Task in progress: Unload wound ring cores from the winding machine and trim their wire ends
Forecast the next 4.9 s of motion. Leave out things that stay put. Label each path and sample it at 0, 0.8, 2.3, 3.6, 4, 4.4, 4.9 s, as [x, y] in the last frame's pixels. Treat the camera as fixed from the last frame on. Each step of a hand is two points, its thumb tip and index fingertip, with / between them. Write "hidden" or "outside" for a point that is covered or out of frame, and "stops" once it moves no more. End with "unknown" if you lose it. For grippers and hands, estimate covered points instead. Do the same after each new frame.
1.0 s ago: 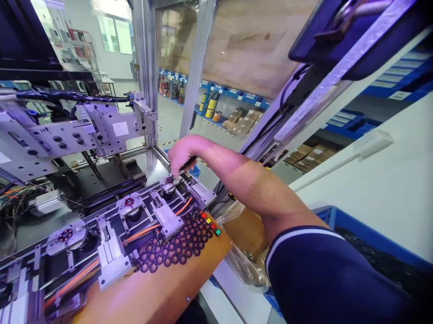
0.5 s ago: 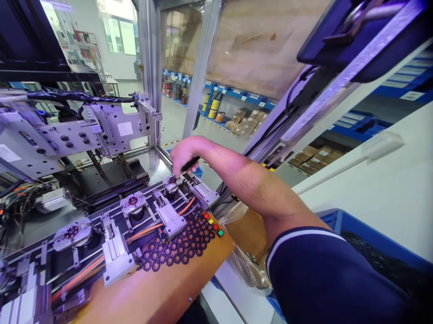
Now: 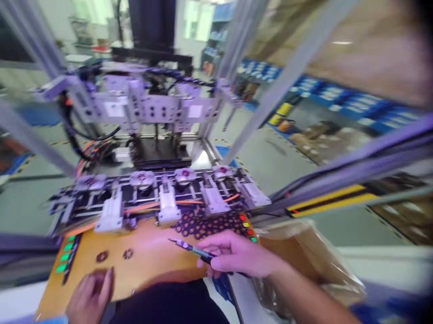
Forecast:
black-handled wire cutters: [198, 252] [147, 282] [137, 297] stops
copper-wound ring core: [102, 257] [99, 265] [96, 268] stops
copper-wound ring core: [90, 182] [90, 182] [90, 182] [89, 187] [77, 186] [41, 267] [73, 316]
copper-wound ring core: [142, 177] [142, 177] [142, 177] [136, 180] [132, 191] [126, 209] [129, 247]
left hand: [109, 280]/[100, 284] [103, 265]/[77, 264] [96, 245]/[85, 233] [88, 194]/[90, 187] [85, 191]/[86, 186] [55, 275]/[63, 259] [85, 321]/[89, 302]
right hand: [207, 264]/[190, 253] [161, 263]/[158, 260] [185, 242]/[181, 239] [140, 187]/[138, 182] unknown

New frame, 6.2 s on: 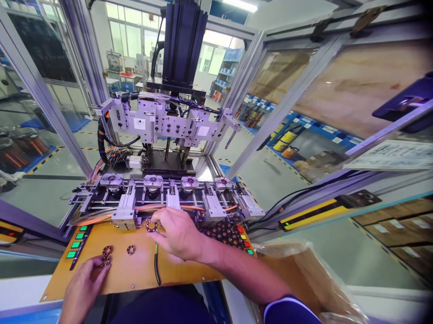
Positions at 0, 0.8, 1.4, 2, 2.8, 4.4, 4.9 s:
copper-wound ring core: [152, 225] [154, 231] [127, 255] [125, 248] stops
right hand: [147, 236]/[155, 222] [153, 241]/[157, 233] [126, 260]/[128, 252] [223, 191]/[219, 190] [227, 185]/[223, 180] [208, 256]/[207, 248] [197, 247]/[196, 241]

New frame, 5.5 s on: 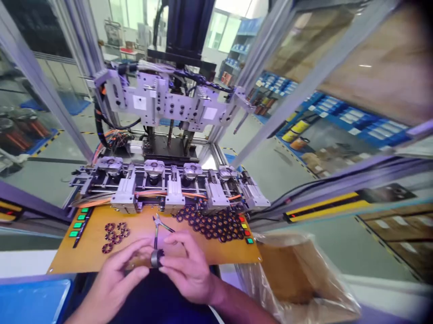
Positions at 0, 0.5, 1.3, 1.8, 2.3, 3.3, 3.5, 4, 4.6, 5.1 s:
dark unwound ring core: [156, 258] [132, 250] [106, 160] [108, 161] stops
dark unwound ring core: hidden hidden hidden hidden hidden hidden hidden hidden [183, 212] [145, 257]
left hand: [144, 267]/[151, 242] [132, 260]/[131, 244] [106, 244]/[97, 231] [109, 243]/[103, 232] [109, 242]/[104, 232] [105, 246]/[99, 234] [91, 237]/[85, 224] [119, 176]/[113, 162] [139, 253]/[140, 235] [146, 266]/[145, 247]
right hand: [164, 268]/[162, 262] [136, 259]/[131, 256] [107, 164]/[106, 165] [108, 164]/[110, 165] [112, 165]/[111, 165] [122, 167]/[110, 161] [136, 171]/[122, 157] [211, 230]/[207, 222] [182, 219]/[183, 224] [149, 268]/[144, 260]

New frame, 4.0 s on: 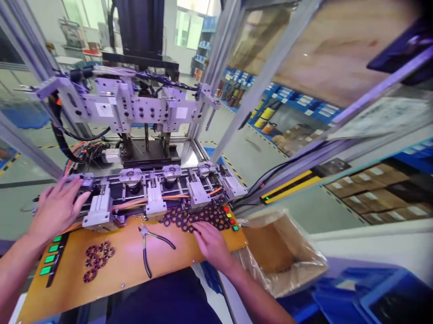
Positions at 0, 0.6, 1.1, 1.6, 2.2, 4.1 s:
dark unwound ring core: hidden [168, 219] [126, 282] [133, 179] [131, 174] [133, 173]
left hand: [89, 197]/[82, 181] [120, 278]/[119, 258] [127, 293]/[123, 272] [77, 273]/[63, 260] [86, 268]/[69, 257] [150, 273]/[155, 255]
right hand: [197, 232]/[191, 225] [168, 226]/[170, 231] [129, 295]/[121, 289] [133, 185]/[131, 185] [131, 174]/[132, 177] [166, 269]/[166, 263]

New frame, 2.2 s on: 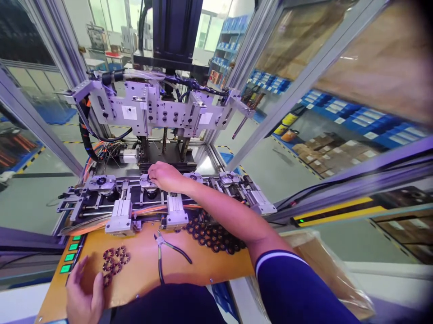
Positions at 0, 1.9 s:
left hand: [102, 272]/[86, 258] [172, 296]/[179, 275]
right hand: [151, 179]/[151, 181] [192, 295]/[193, 288]

